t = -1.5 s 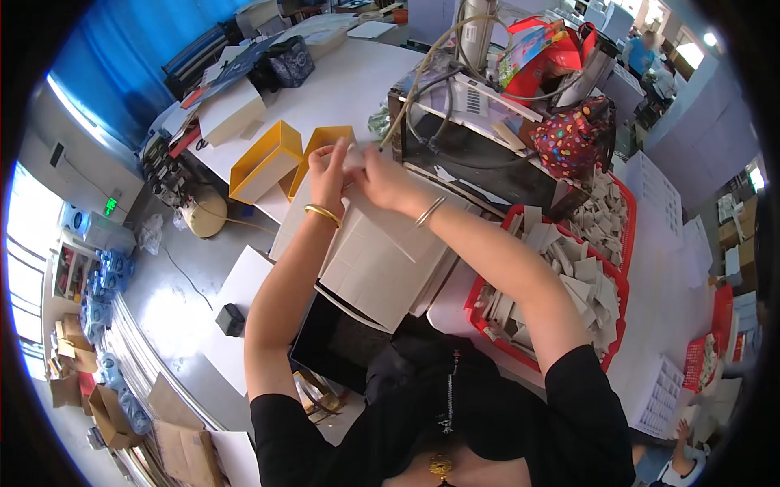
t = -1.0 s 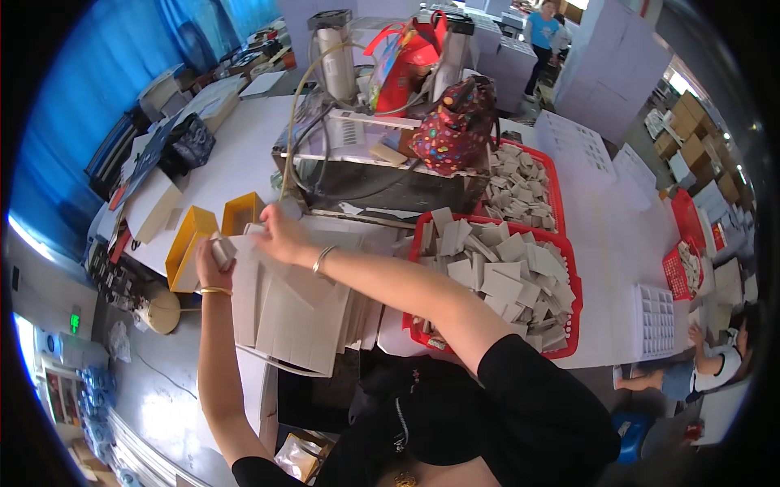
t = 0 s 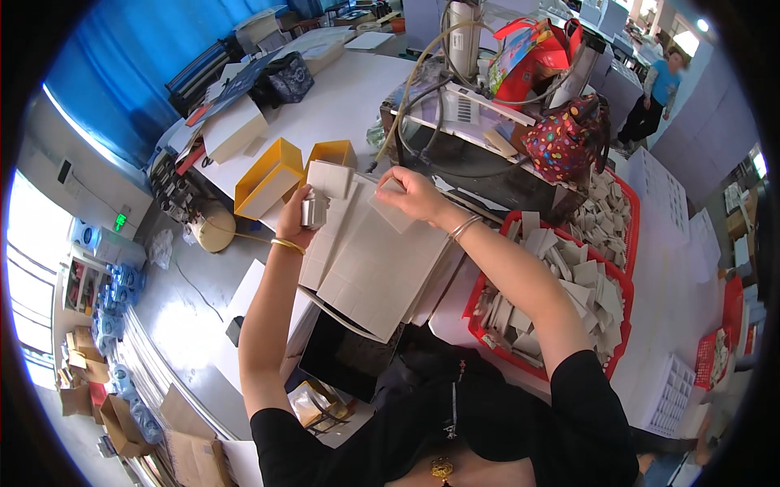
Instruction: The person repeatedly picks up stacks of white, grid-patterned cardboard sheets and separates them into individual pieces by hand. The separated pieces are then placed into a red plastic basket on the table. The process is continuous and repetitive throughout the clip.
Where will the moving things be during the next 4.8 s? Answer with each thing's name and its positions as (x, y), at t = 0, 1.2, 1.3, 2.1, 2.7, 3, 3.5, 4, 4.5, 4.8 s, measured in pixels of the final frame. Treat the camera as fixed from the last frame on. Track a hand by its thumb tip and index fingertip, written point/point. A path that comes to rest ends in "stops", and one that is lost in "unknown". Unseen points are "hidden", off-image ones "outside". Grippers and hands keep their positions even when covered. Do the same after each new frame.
stack of scored cardboard sheets: (369, 258) (369, 258) (369, 258) (369, 258) (369, 258) (369, 258) (369, 258) (369, 258) (358, 249) (353, 246)
bunch of small cardboard squares: (316, 209) (524, 222) (561, 235) (601, 250) (598, 229) hidden hidden hidden hidden hidden
flat cardboard strip: (394, 207) (571, 241) (605, 256) hidden hidden hidden hidden hidden hidden hidden
left hand: (307, 183)/(318, 188) (542, 194)/(541, 198) (577, 211)/(577, 216) (611, 248)/(603, 249) (607, 235)/(603, 231) (607, 256)/(604, 237) (532, 339)/(531, 319) (293, 340)/(284, 327) (295, 260)/(305, 251) (293, 250)/(287, 245)
right hand: (378, 200)/(378, 186) (570, 219)/(561, 213) (616, 236)/(609, 230) (626, 264)/(630, 261) (630, 233)/(638, 236) (632, 231)/(638, 223) (588, 233)/(586, 216) (471, 269)/(478, 242) (483, 280)/(486, 273) (461, 267)/(478, 250)

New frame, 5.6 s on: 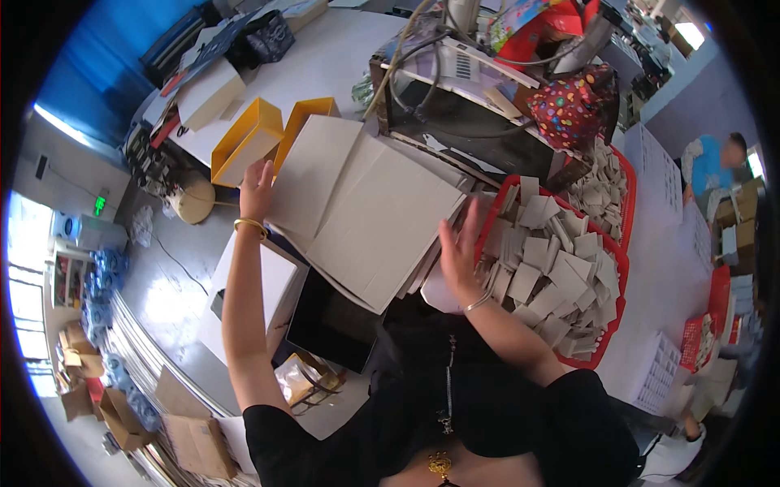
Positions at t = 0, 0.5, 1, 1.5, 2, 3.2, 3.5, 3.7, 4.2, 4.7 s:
stack of scored cardboard sheets: (363, 209) (375, 201) (391, 197) (386, 203) (385, 220) (374, 163) (373, 191) (370, 220) (406, 217) (354, 162)
left hand: (269, 164)/(263, 161) (300, 158)/(300, 161) (281, 165)/(284, 176) (277, 178)/(278, 185) (276, 198)/(276, 203) (278, 144)/(281, 158) (290, 172)/(294, 184) (281, 203)/(288, 211) (311, 202)/(308, 197) (274, 192)/(267, 168)
right hand: (445, 221)/(473, 200) (404, 211)/(449, 187) (386, 264)/(427, 228) (381, 278)/(426, 231) (400, 292)/(433, 243) (440, 155)/(436, 136) (416, 185)/(416, 169) (397, 234)/(420, 203) (448, 241)/(482, 206) (423, 190)/(437, 140)

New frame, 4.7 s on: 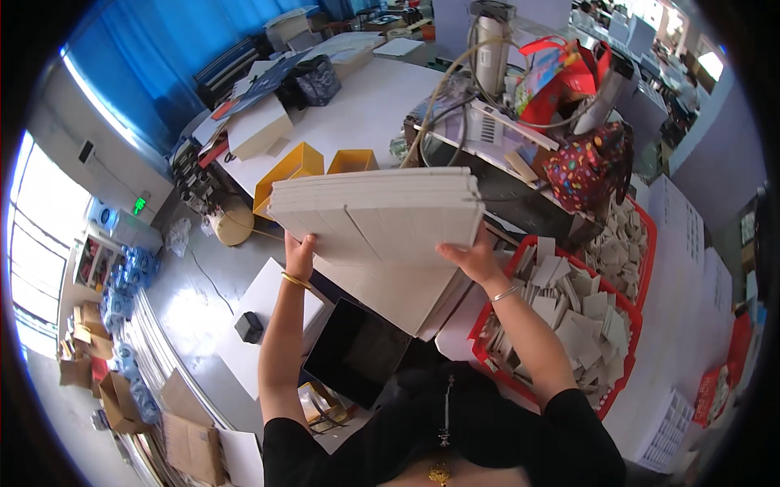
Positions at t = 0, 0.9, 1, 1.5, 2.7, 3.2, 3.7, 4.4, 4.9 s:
stack of scored cardboard sheets: (378, 219) (378, 224) (388, 248) (392, 268) (384, 272) (379, 275) (376, 275) (386, 275) (385, 276)
cardboard edge scraps: hidden hidden hidden hidden hidden (382, 344) (362, 360) hidden hidden
left hand: (310, 234)/(306, 211) (337, 283)/(336, 267) (384, 323)/(397, 312) (423, 316)/(447, 323) (360, 326)/(382, 332) (353, 334)/(378, 326) (331, 355)/(357, 348) (348, 295)/(358, 300) (329, 291)/(354, 286)
right hand: (438, 247)/(456, 203) (407, 178)/(414, 148) (375, 197)/(371, 167) (357, 234)/(338, 210) (378, 326)/(356, 298) (379, 325)/(356, 296) (382, 323)/(361, 294) (385, 324)/(362, 293) (366, 317)/(344, 287)

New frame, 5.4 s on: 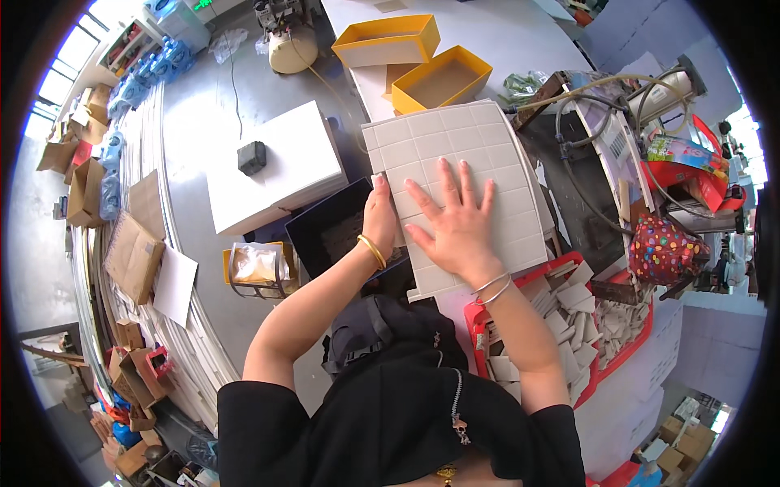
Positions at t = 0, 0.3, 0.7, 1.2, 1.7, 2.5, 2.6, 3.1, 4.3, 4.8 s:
stack of scored cardboard sheets: (458, 195) (458, 195) (460, 194) (461, 194) (463, 194) (461, 198) (461, 197) (460, 197) (444, 184) (440, 184)
cardboard edge scraps: hidden (393, 212) (378, 218) (342, 250) hidden hidden hidden hidden hidden hidden
cardboard edge scraps: hidden hidden hidden hidden hidden hidden (375, 160) (374, 180) hidden hidden
left hand: (380, 175)/(406, 177) (377, 177)/(405, 178) (367, 185)/(395, 198) (334, 202)/(330, 212) (389, 129)/(397, 145) (360, 126)/(386, 141) (359, 127)/(385, 140) (351, 156)/(379, 162) (394, 213)/(410, 224) (393, 190)/(396, 204)

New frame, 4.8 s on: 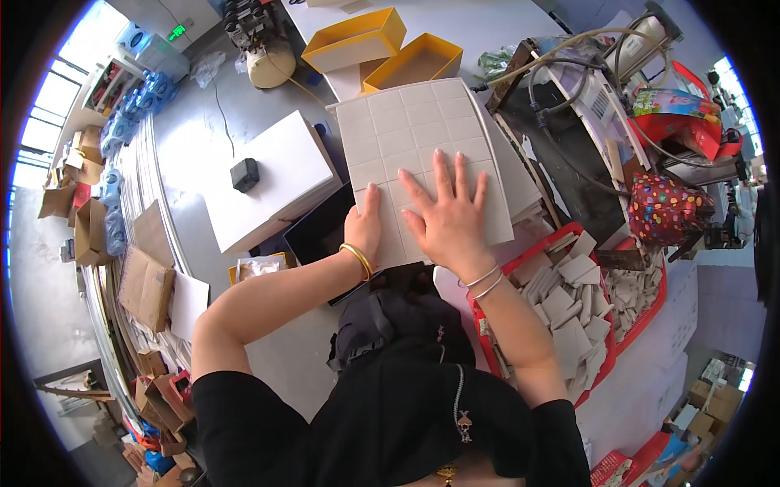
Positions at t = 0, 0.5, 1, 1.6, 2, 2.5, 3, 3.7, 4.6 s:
stack of scored cardboard sheets: (422, 173) (424, 170) (427, 168) (425, 154) stops
bunch of small cardboard squares: hidden (377, 230) (362, 242) (337, 215) (525, 222) (633, 295) (636, 278) hidden hidden
small stack of cardboard squares: hidden hidden hidden hidden (560, 297) (628, 354) (642, 307) hidden hidden
left hand: (370, 186)/(379, 200) (363, 191)/(386, 207) (358, 205)/(375, 222) (280, 203)/(331, 183) (499, 194)/(529, 199) (641, 284)/(630, 279) (640, 269)/(638, 288) (623, 274)/(629, 247) (615, 346)/(645, 317)

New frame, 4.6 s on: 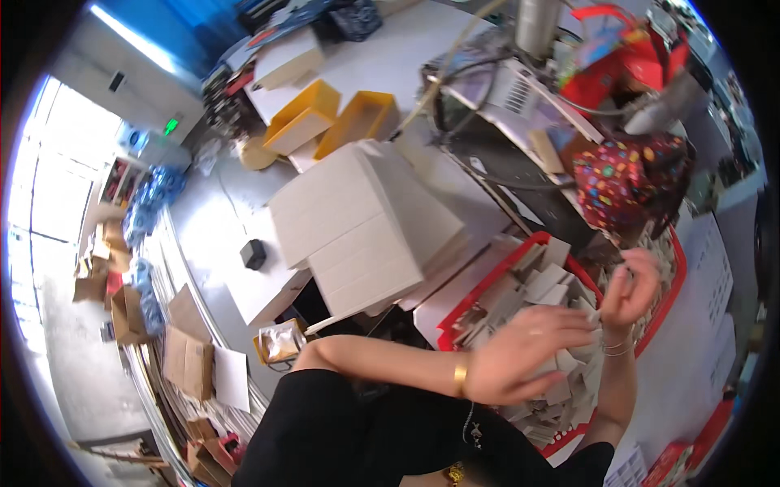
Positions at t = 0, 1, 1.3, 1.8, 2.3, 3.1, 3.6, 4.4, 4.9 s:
stack of scored cardboard sheets: (347, 228) (353, 230) (353, 233) (356, 236) (346, 239) (354, 237) (355, 236) (356, 235) (359, 208)
bunch of small cardboard squares: hidden hidden hidden hidden (326, 242) (320, 238) (292, 249) (288, 275) (296, 286)
loose cardboard corner piece: hidden hidden hidden hidden hidden hidden (273, 212) (273, 212) (373, 224)
left hand: (556, 375)/(590, 336) (288, 213)/(310, 228) (288, 218)/(317, 232) (293, 214)/(318, 231) (295, 214)/(319, 228) (298, 211)/(319, 225) (285, 219)/(304, 236) (283, 262)/(293, 267) (289, 256)/(322, 247)
right hand: (623, 266)/(629, 260) (320, 228)/(307, 202) stops

